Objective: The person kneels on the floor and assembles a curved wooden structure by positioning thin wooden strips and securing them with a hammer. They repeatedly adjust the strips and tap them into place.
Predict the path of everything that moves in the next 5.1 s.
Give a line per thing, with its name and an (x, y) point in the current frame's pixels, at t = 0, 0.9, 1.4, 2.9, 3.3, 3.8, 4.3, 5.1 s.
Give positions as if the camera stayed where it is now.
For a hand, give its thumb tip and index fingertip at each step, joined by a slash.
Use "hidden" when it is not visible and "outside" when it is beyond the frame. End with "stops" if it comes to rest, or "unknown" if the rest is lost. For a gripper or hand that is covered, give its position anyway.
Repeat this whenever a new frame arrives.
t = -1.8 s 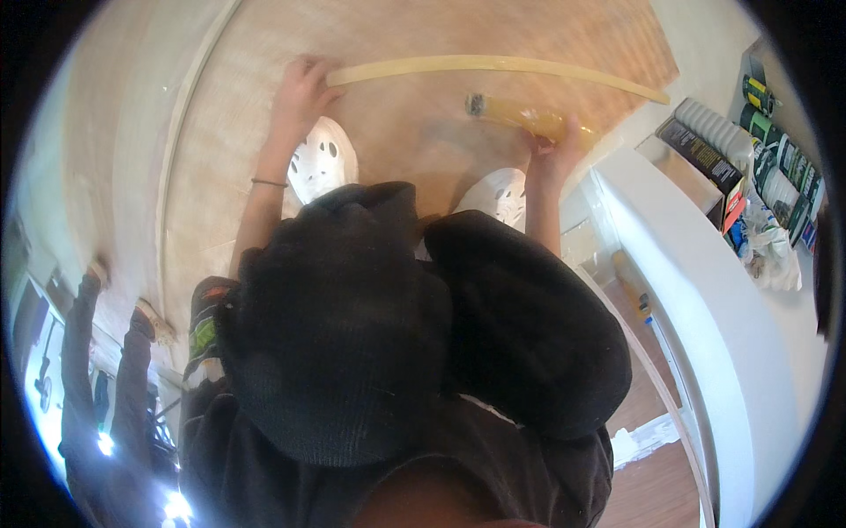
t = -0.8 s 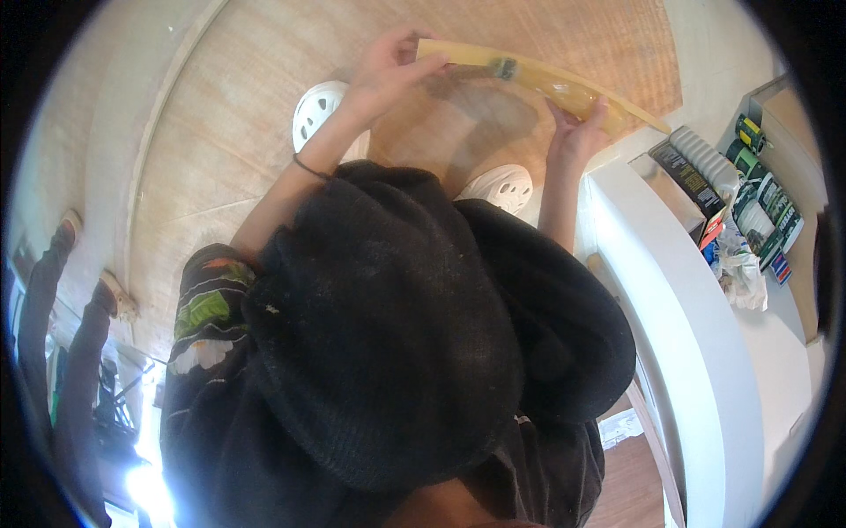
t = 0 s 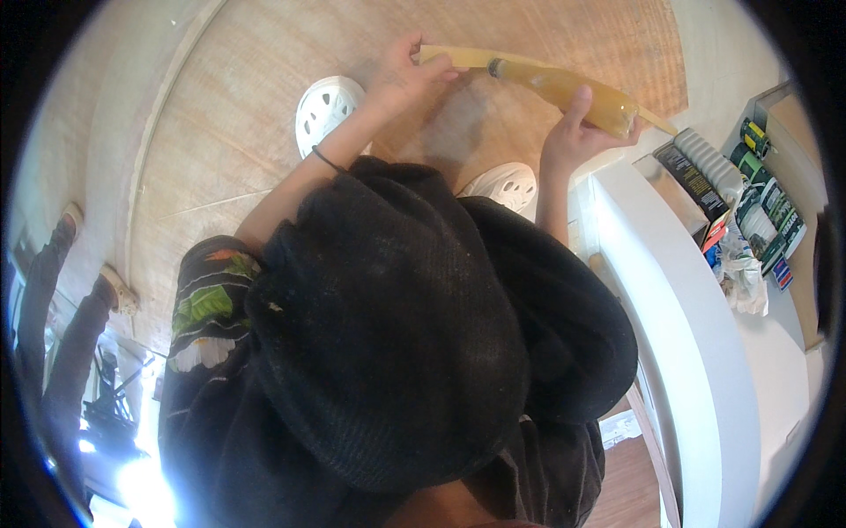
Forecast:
thin wood veneer edging strip: (545, 67) (534, 71) (521, 63) (441, 45) (473, 60) (469, 61) (470, 61) (479, 62)
plastic bottle of amber glue: (568, 92) (552, 101) (576, 94) (608, 165) (592, 117) (585, 112) (597, 114) (646, 148)
left hand: (447, 53)/(446, 54) (424, 53)/(419, 50) (417, 47)/(413, 44) (396, 50)/(406, 23) (463, 67)/(474, 44) (463, 66)/(472, 40) (462, 66)/(475, 38) (455, 65)/(476, 27)
right hand: (581, 89)/(634, 110) (551, 92)/(605, 89) (569, 85)/(629, 96) (642, 184)/(626, 167) (626, 128)/(627, 131) (616, 120)/(618, 126) (597, 107)/(639, 136) (635, 129)/(673, 162)

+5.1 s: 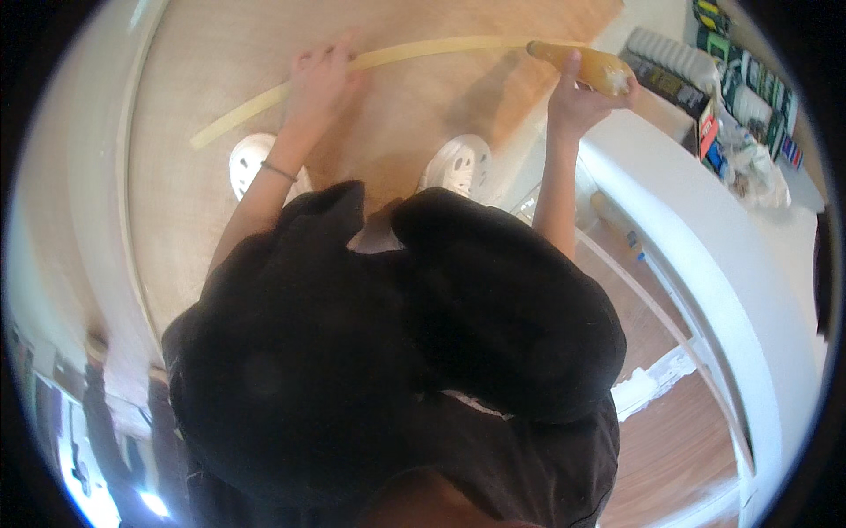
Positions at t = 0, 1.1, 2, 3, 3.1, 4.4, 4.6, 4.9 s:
thin wood veneer edging strip: (390, 53) (383, 55) (383, 55) (383, 55) (383, 55) (394, 63) (413, 64) (518, 315)
plastic bottle of amber glue: (584, 66) (603, 114) (583, 123) hidden hidden hidden hidden hidden
left hand: (357, 71)/(354, 28) (172, 175)/(148, 190) (163, 214)/(135, 201) (190, 166)/(157, 127) (191, 168)/(157, 129) (191, 200)/(183, 175) (205, 296)/(173, 258) unknown
right hand: (563, 50)/(623, 69) (617, 111)/(644, 134) (594, 97)/(623, 105) (584, 200)/(592, 193) (584, 197)/(595, 187) (445, 144)/(461, 131) (458, 139)/(474, 126) (611, 253)/(660, 193)

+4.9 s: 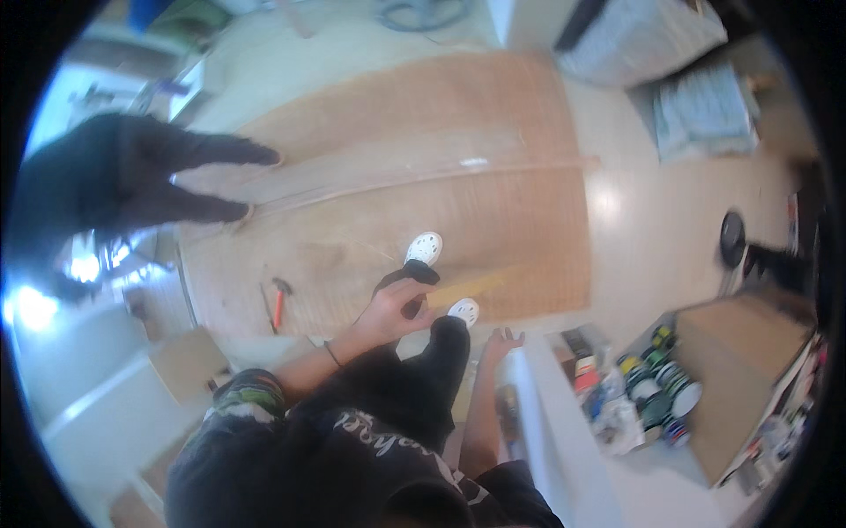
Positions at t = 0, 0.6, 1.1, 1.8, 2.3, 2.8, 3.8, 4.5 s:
thin wood veneer edging strip: (478, 285) (254, 352) (224, 390) (361, 360) (282, 320) (244, 345) (196, 304) (156, 327)
rectangular plywood panel: (189, 363) (189, 363) (189, 363) (189, 363) (305, 443) (307, 436) (237, 435) (216, 363)
left hand: (427, 310)/(431, 290) (208, 446)/(187, 447) (190, 457)/(191, 462) (299, 406)/(318, 408) (260, 304)/(277, 300) (221, 300)/(234, 293) (187, 322)/(190, 310) (157, 309)/(154, 297)
right hand: (495, 329)/(521, 331) (226, 438)/(186, 416) (187, 463)/(185, 469) (269, 364)/(277, 372) (295, 382)/(290, 392) (310, 389)/(310, 395) (252, 424)/(265, 430) (233, 366)/(231, 354)

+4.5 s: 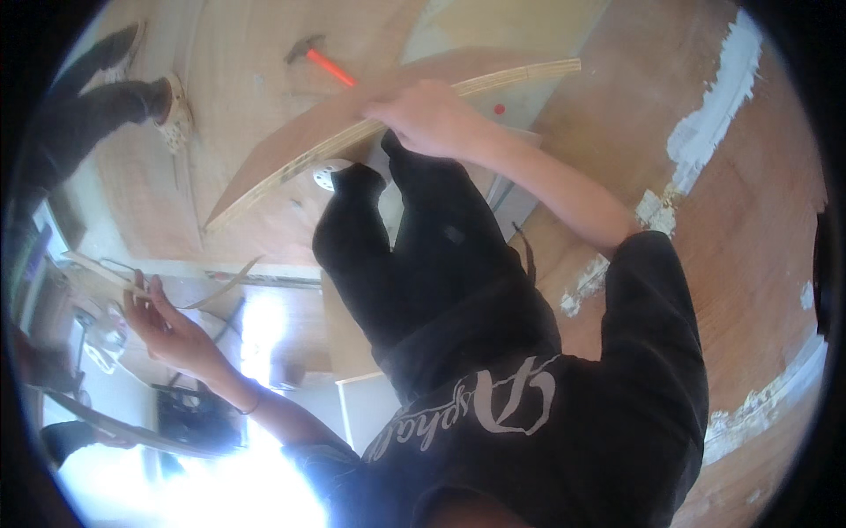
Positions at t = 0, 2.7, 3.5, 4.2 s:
thin wood veneer edging strip: (165, 304) (351, 387) (381, 380) (389, 379)
rectangular plywood panel: (364, 116) (305, 224) (316, 208) (290, 263)
left hand: (153, 284)/(131, 283) (337, 409)/(340, 410) (367, 400)/(359, 408) (379, 392)/(374, 399)
right hand: (399, 126)/(366, 115) (310, 218)/(298, 228) (310, 204)/(295, 214) (275, 259)/(260, 277)

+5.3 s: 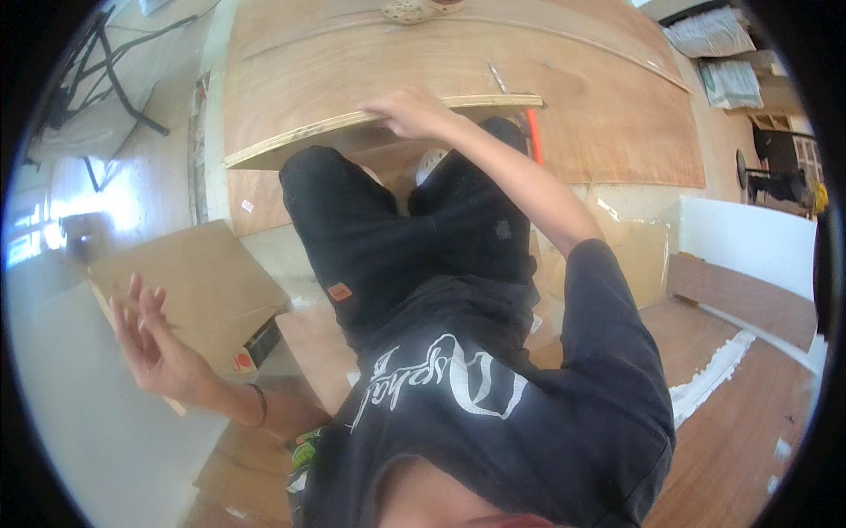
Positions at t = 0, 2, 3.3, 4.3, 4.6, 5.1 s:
thin wood veneer edging strip: (165, 327) hidden (505, 145) (369, 126) (229, 210) (177, 257)
rectangular plywood panel: (377, 127) (490, 154) (490, 154) (490, 154) (421, 130) (389, 136)
right hand: (381, 122)/(358, 108) (397, 196)/(385, 120) (515, 173)/(519, 167) (578, 127)/(568, 128) (518, 109)/(515, 105) (545, 112)/(530, 103)

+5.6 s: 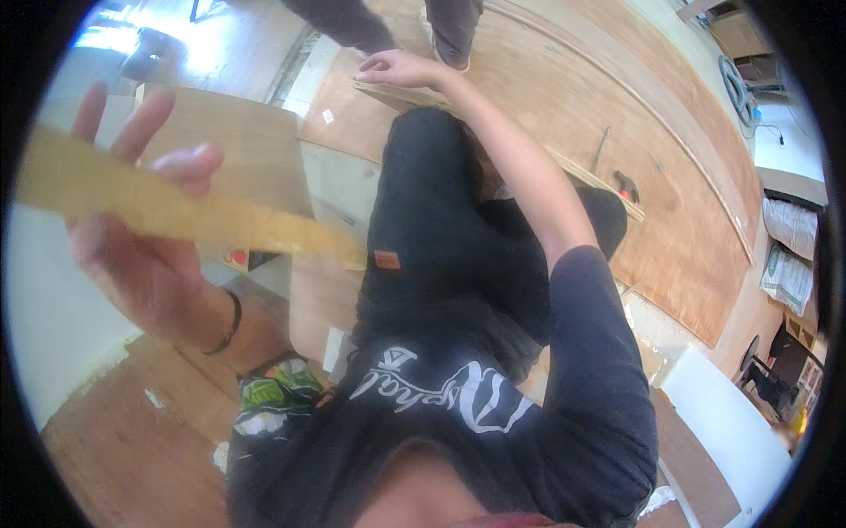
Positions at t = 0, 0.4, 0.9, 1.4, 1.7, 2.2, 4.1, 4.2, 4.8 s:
thin wood veneer edging strip: (185, 215) (199, 239) (200, 236) (212, 245) (221, 230) (224, 198) (499, 151) (499, 151) (480, 136)
rectangular plywood panel: (496, 140) (491, 144) (491, 141) (491, 152) (491, 152) (502, 164) (490, 152) stops
left hand: (73, 224)/(108, 104) (75, 262)/(79, 177) (61, 286)/(81, 151) (48, 255)/(79, 142) (44, 208)/(89, 88) (79, 97)/(128, 9) (345, 96)/(354, 90) (345, 96)/(354, 91) (343, 85)/(351, 84)
right hand: (355, 79)/(361, 69) (352, 85)/(354, 83) (349, 84)/(354, 79) (625, 116)/(625, 102) (648, 215)/(645, 201) (630, 228)/(627, 218) (468, 167)/(482, 120) (468, 168)/(481, 121) (436, 145)/(454, 114)

